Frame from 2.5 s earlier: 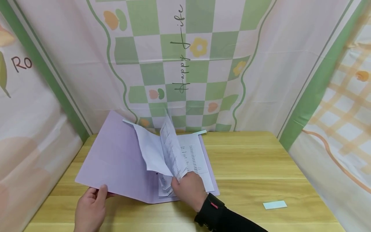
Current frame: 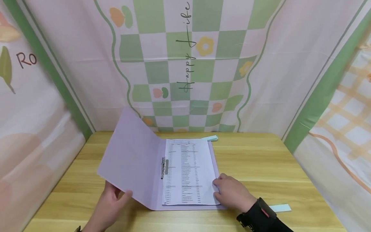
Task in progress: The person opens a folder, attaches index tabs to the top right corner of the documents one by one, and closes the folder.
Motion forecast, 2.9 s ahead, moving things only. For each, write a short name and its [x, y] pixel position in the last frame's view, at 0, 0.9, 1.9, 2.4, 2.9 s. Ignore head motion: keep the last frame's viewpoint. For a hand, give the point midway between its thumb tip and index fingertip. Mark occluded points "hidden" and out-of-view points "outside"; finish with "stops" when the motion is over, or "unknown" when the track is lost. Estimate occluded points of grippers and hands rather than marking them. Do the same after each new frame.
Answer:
purple folder: [157, 168] [186, 165] [190, 171] stops
white printed documents with index tabs: [189, 171] [205, 182] hidden hidden hidden
left hand: [133, 181] [171, 189] [182, 201] [179, 199] [171, 174]
right hand: [221, 190] [225, 190] [228, 182] [187, 180] [187, 181]

